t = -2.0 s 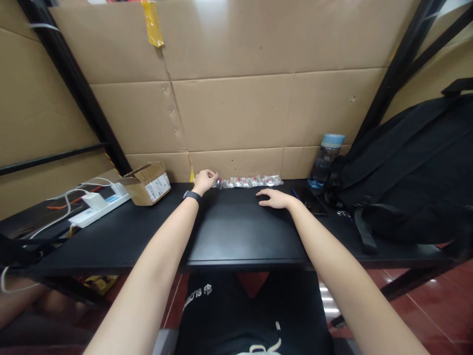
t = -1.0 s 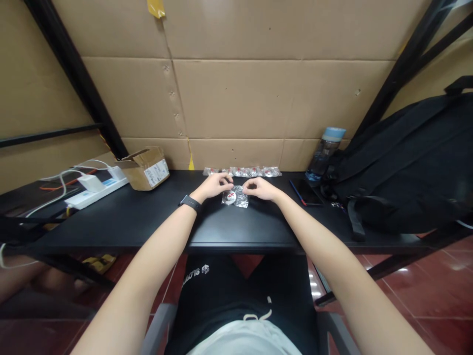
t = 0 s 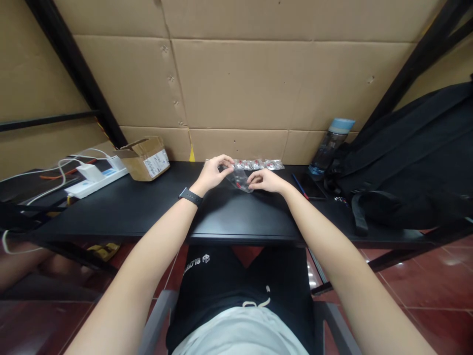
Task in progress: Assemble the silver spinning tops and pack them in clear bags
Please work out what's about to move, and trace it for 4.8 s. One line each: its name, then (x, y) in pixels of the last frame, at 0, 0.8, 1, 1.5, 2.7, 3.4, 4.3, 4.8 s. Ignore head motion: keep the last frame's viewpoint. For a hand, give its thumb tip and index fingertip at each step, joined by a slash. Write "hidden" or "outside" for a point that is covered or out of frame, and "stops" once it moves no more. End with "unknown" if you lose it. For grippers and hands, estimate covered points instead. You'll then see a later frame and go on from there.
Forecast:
clear plastic bag: (239, 178) (215, 166) (193, 155) (191, 169) (177, 168) stops
silver and red spinning top: hidden (241, 191) (241, 191) (241, 191) (242, 189) (244, 174) stops
left hand: (233, 170)/(233, 165) (205, 154)/(205, 150) (183, 150)/(181, 142) (196, 176)/(192, 171) (202, 176)/(195, 171) (240, 177)/(241, 176) (237, 175)/(236, 177) (238, 177)/(238, 179)
right hand: (248, 190)/(248, 185) (250, 192)/(249, 187) (251, 190)/(249, 187) (247, 192)/(244, 179) (238, 198)/(236, 184) (243, 184)/(241, 167) (242, 187)/(240, 175) (242, 187)/(240, 175)

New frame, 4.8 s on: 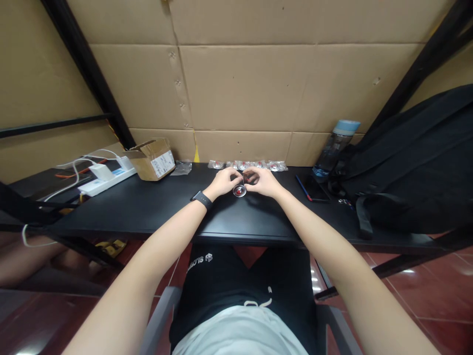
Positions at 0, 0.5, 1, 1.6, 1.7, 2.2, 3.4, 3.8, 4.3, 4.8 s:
clear plastic bag: (217, 165) (217, 165) (217, 165) (217, 165) (217, 165) (214, 163) (251, 177) (252, 170) (248, 170) (245, 172)
silver and red spinning top: (246, 177) (251, 184) (253, 184) (249, 189) (249, 190) (249, 190) hidden (251, 189) stops
left hand: (241, 178)/(241, 179) (242, 193)/(241, 188) (243, 191)/(241, 188) (215, 174)/(212, 167) (216, 174)/(214, 168) (213, 170)/(218, 158) (247, 181)/(247, 175) (245, 178)/(247, 177) (246, 172)/(243, 168) (241, 174)/(238, 165)
right hand: (246, 187)/(243, 176) (246, 192)/(243, 184) (252, 191)/(250, 185) (251, 190)/(248, 188) (251, 190)/(248, 188) (248, 187)/(247, 184) (254, 168)/(256, 178) (259, 160)/(258, 167) (256, 161)/(257, 165) (252, 166)/(253, 162)

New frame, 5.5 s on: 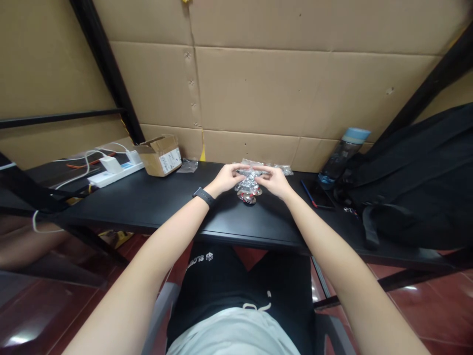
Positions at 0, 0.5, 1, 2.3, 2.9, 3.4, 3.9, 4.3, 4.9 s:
clear plastic bag: (249, 180) (250, 176) (252, 169) (192, 161) stops
left hand: (246, 179)/(250, 169) (241, 178)/(250, 170) (248, 177)/(249, 176) (191, 164)/(194, 163) (189, 172)/(192, 170) (192, 153)/(186, 144) (197, 151)/(190, 155) (200, 169)/(191, 166) (197, 173)/(193, 170)
right hand: (254, 180)/(252, 170) (260, 170)/(256, 161) (261, 181)/(253, 169) (257, 182)/(254, 179) (256, 182)/(253, 180) stops

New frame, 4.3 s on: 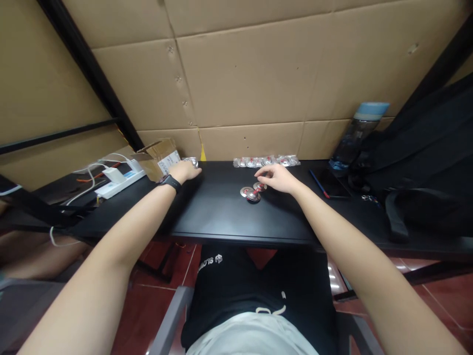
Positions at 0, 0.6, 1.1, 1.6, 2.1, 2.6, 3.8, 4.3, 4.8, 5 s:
clear plastic bag: (240, 163) (240, 163) (240, 163) (240, 163) (228, 166) (238, 169) (249, 172) (248, 166) (253, 162) (252, 166)
left hand: (201, 170)/(192, 168) (198, 174)/(194, 172) (239, 171)/(238, 160) (235, 168)/(237, 161) (230, 174)/(228, 171) (238, 163)/(239, 160) (249, 163)/(247, 159) (240, 156)/(235, 153) (253, 171)/(252, 154) (250, 166)/(249, 161)
right hand: (259, 180)/(256, 179) (260, 180)/(257, 179) (261, 179)/(258, 178) (263, 180)/(259, 179) (262, 173)/(259, 173) (256, 173)/(253, 167) (257, 179)/(258, 179) (259, 171)/(262, 171) (261, 165)/(264, 166) (257, 170)/(262, 171)

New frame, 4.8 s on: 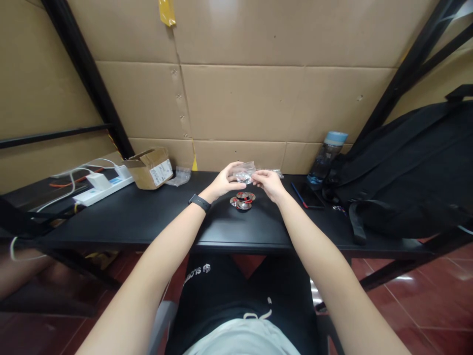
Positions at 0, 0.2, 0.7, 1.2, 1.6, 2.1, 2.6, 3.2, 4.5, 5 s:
clear plastic bag: (244, 174) (243, 177) (240, 179) (244, 176) (251, 176) (225, 163) (182, 176) stops
clear plastic bag: hidden hidden hidden hidden hidden (234, 175) (234, 175) (234, 175) (242, 175) (247, 181)
left hand: (244, 182)/(242, 166) (241, 177)/(239, 172) (238, 183)/(237, 163) (237, 175)/(238, 164) (244, 182)/(253, 178) (225, 167)/(232, 167) (185, 175)/(183, 172) (185, 173)/(185, 178) (235, 178)/(236, 175) (244, 174)/(244, 171)
right hand: (250, 176)/(252, 178) (247, 181)/(251, 181) (246, 183)/(248, 178) (252, 177)/(257, 169) (254, 178)/(258, 170) (256, 174)/(260, 171) (253, 178)/(256, 174) (251, 180)/(253, 174) (256, 177)/(258, 169) (253, 176)/(257, 171)

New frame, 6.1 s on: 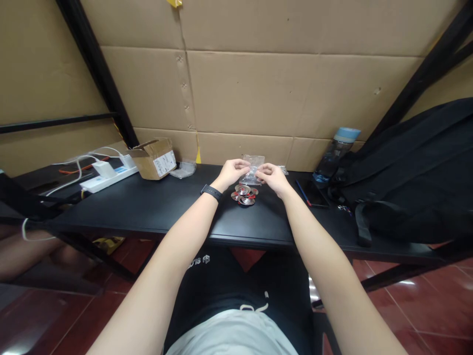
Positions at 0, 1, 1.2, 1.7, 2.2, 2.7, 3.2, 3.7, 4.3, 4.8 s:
clear plastic bag: (252, 170) (253, 171) (252, 175) (250, 177) (246, 172) (252, 166) (257, 177) (267, 175) (252, 168) (251, 166)
left hand: (251, 170)/(250, 166) (253, 171)/(253, 165) (251, 166)/(252, 168) (244, 161)/(243, 161) (239, 160)/(236, 159) (235, 163)/(241, 163) (246, 184)/(259, 172) (260, 182)/(265, 180) (262, 172)/(257, 170) (260, 171)/(259, 166)
right hand: (255, 174)/(259, 172) (257, 173)/(258, 172) (255, 174)/(256, 176) (253, 176)/(255, 179) (252, 178)/(252, 177) (264, 169)/(263, 165) (267, 169)/(266, 166) (267, 170)/(267, 169) (259, 171)/(261, 167) (260, 169)/(260, 165)

